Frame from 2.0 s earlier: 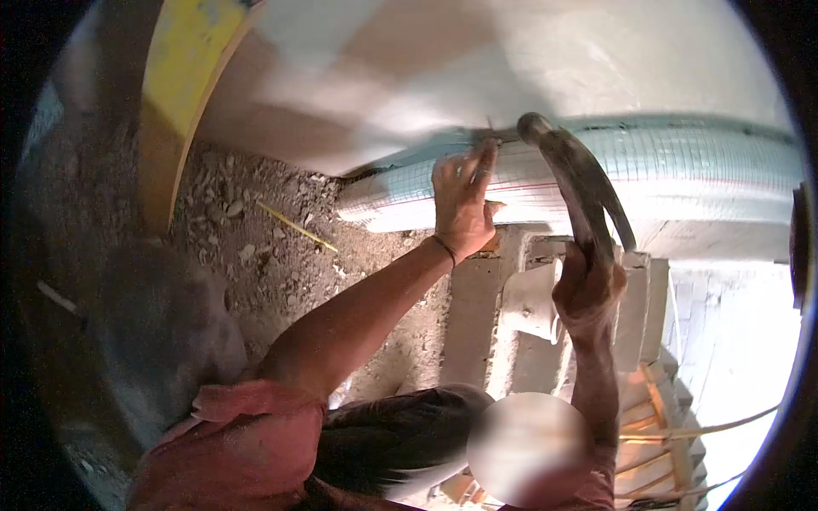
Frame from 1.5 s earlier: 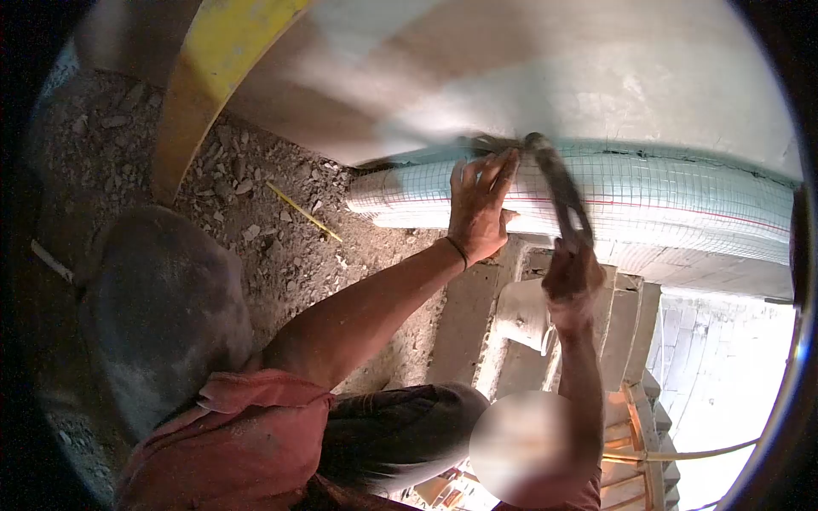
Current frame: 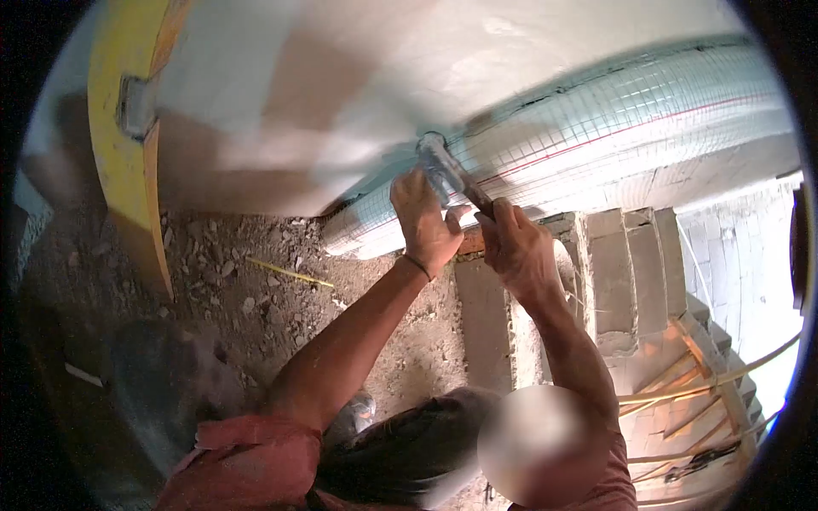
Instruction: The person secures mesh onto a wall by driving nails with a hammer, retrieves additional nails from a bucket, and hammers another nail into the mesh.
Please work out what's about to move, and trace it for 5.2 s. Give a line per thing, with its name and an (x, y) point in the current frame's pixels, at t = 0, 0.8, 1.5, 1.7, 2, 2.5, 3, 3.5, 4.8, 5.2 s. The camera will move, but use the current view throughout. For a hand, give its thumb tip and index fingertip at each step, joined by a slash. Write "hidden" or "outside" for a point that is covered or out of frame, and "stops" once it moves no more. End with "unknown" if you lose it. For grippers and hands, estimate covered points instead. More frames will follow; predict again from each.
claw hammer: (465, 187) (436, 208) (433, 211) (439, 201) (441, 194) (434, 200) (432, 214) (429, 347) (407, 345) (407, 345)
left hand: (461, 207)/(443, 173) (465, 211)/(432, 172) (456, 213)/(420, 172) (460, 215)/(420, 176) (458, 208)/(421, 168) (449, 216)/(430, 175) (460, 218)/(432, 183) (403, 253)/(361, 214) (382, 238)/(359, 213) (367, 239)/(353, 204)
right hand: (482, 224)/(496, 214) (480, 238)/(491, 215) (478, 242)/(487, 220) (480, 241)/(488, 218) (477, 235)/(486, 219) (468, 233)/(480, 217) (462, 246)/(473, 231) (423, 360)/(429, 362) (396, 321)/(396, 317) (386, 315)/(386, 310)

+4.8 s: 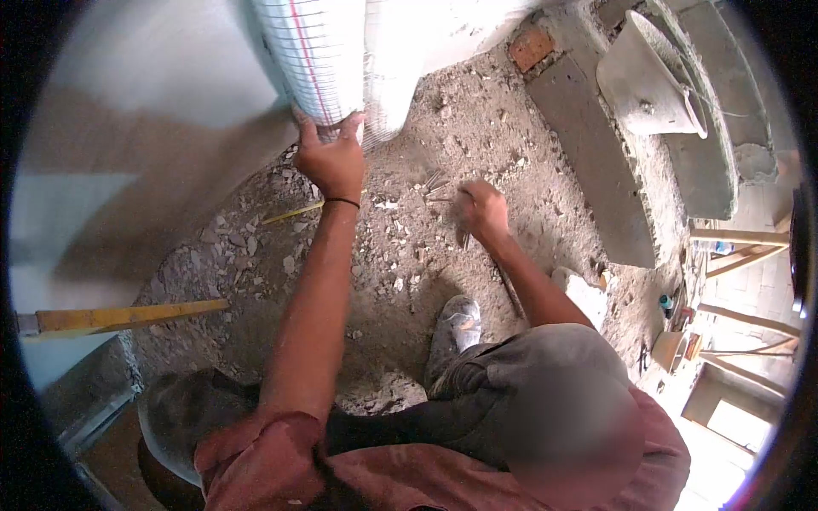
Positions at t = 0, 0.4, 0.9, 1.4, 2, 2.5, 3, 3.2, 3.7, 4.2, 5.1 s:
left hand: (358, 114)/(312, 107) (346, 125)/(299, 104) (340, 124)/(298, 101) (390, 101)/(303, 110) (381, 102)/(300, 104) (330, 111)/(270, 120) (346, 114)/(276, 122) (358, 115)/(288, 119) (504, 211)/(455, 170) (764, 303)/(740, 311) (743, 338)/(736, 341)
right hand: (464, 194)/(462, 189) (449, 192)/(445, 186) (450, 200)/(446, 182) (418, 128)/(437, 85) (390, 125)/(406, 75) (450, 198)/(478, 157) (576, 334)/(594, 333) (575, 335)/(590, 336) (588, 347)/(599, 340) (565, 488)/(552, 493) (684, 352)/(682, 350)

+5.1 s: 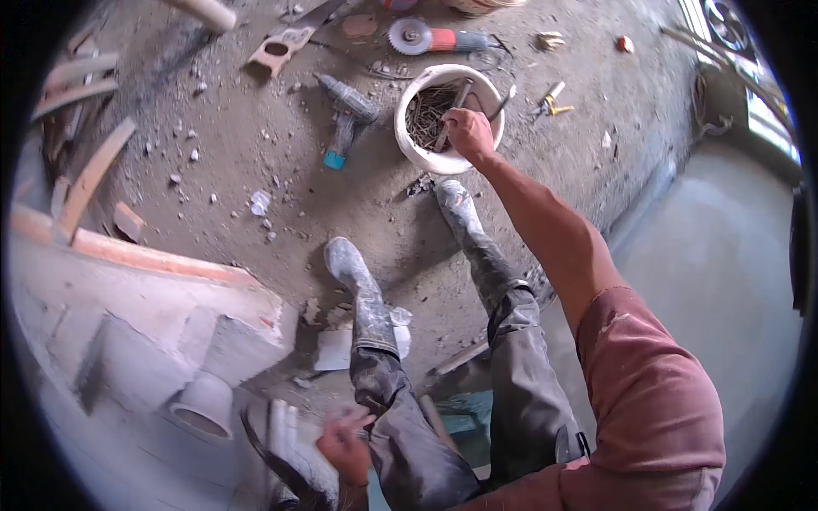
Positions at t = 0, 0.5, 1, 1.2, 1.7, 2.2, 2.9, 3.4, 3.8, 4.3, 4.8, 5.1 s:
small bunch of nails: hidden hidden hidden hidden hidden (475, 126) (464, 123) (457, 121) (462, 119) (467, 116) (460, 112) (456, 110)
left hand: (343, 419)/(349, 408) (464, 293)/(456, 285) (463, 288)/(454, 280) (462, 288)/(452, 279) (453, 285)/(451, 278) (459, 283)/(454, 278) (460, 281)/(456, 276) (458, 280)/(454, 275) (455, 279)/(452, 275) (455, 280)/(454, 275) (452, 281)/(450, 276) (448, 281)/(448, 274)
right hand: (450, 118)/(446, 117) (426, 113)/(426, 116) (444, 107)/(442, 105) (433, 114)/(434, 112) (434, 112)/(438, 100) (472, 126)/(467, 119) (424, 105)/(430, 108) (436, 118)/(438, 113) (412, 104)/(417, 97) (457, 101)/(452, 103) (427, 107)/(429, 108) (431, 108)/(434, 108)

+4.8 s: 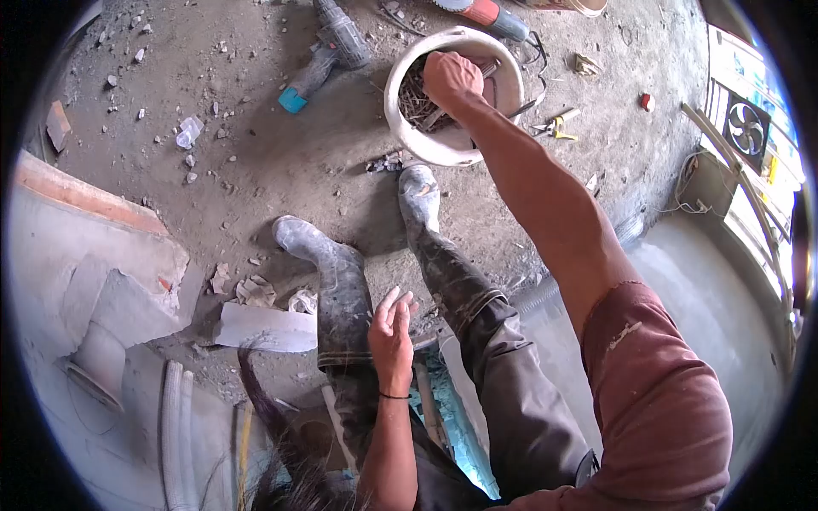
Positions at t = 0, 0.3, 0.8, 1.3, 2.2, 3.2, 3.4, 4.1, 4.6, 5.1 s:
small bunch of nails: (478, 94) (474, 89) (467, 82) (460, 94) (448, 116) hidden hidden (483, 120) (463, 66) (466, 80)
left hand: (401, 302)/(396, 290) (397, 302)/(395, 289) (397, 302)/(396, 289) (396, 301)/(395, 287) (397, 295)/(401, 285) (390, 297)/(395, 284) (389, 297)/(395, 284) (380, 307)/(388, 292) stops
right hand: (436, 73)/(437, 75) (440, 76)/(441, 78) (449, 78)/(459, 77) (428, 69)/(434, 73) (441, 99)/(439, 106) (433, 63)/(432, 67) (431, 68)/(431, 67) (487, 101)/(482, 118) (462, 67)/(467, 66) (442, 68)/(445, 69)

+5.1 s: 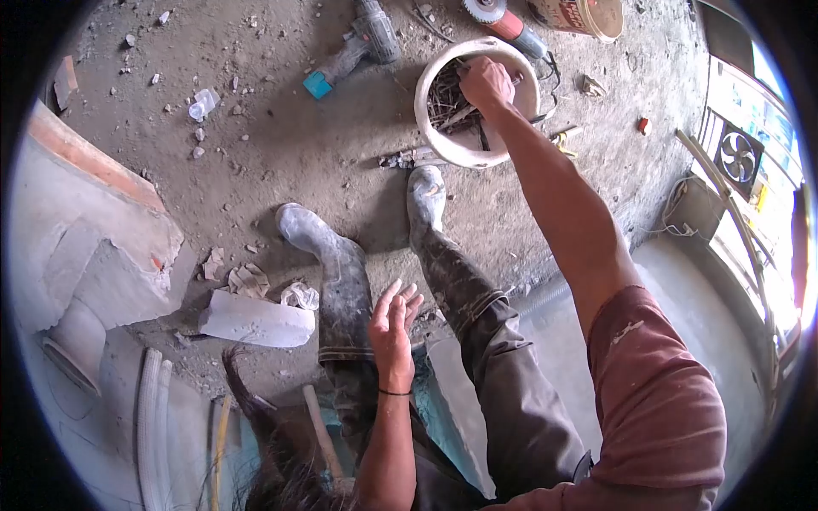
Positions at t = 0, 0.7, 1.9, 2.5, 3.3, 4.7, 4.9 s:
small bunch of nails: (492, 88) (495, 108) (394, 314) (409, 312) stops
left hand: (394, 296)/(399, 282) (398, 293)/(402, 280) (388, 304)/(395, 298) (400, 299)/(405, 297) stops
right hand: (469, 74)/(471, 75) (477, 109)/(483, 121) (498, 140)/(493, 148) (483, 129)/(481, 133) (441, 110)/(438, 100) (493, 92)/(490, 99) (473, 97)/(467, 98)

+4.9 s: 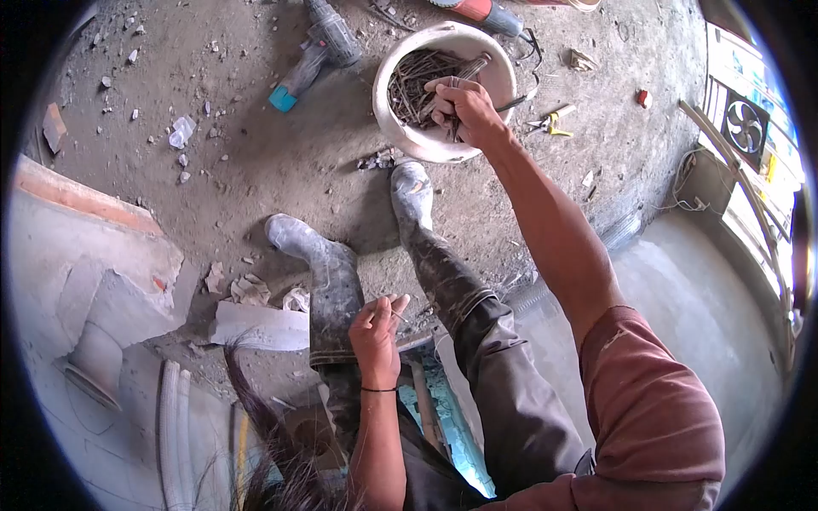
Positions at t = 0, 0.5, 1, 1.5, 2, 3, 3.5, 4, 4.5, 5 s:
small bunch of nails: (391, 314) (393, 313) (385, 311) (353, 338) (327, 452) (217, 387) (201, 344) (194, 361) (184, 358) (184, 358)
few rusty nails: (449, 105) (443, 117) (436, 134) (272, 389) (294, 498) (192, 389) (193, 343) (187, 361) (192, 373) (206, 388)
left hand: (382, 301)/(389, 299) (379, 303)/(386, 302) (366, 310)/(376, 305) (311, 379)/(321, 362) (303, 499)/(299, 488) (205, 418)/(205, 413) (184, 368)/(185, 363) (193, 390)/(179, 383) (202, 395)/(188, 393) (203, 404)/(195, 404)
right hand: (436, 88)/(430, 91) (413, 116)/(420, 118) (434, 142)/(435, 148) (269, 397)/(281, 386) (295, 499)/(297, 491) (189, 390)/(192, 388) (190, 345)/(183, 334) (187, 362)/(185, 360) (188, 373)/(189, 370) (200, 386)/(202, 387)

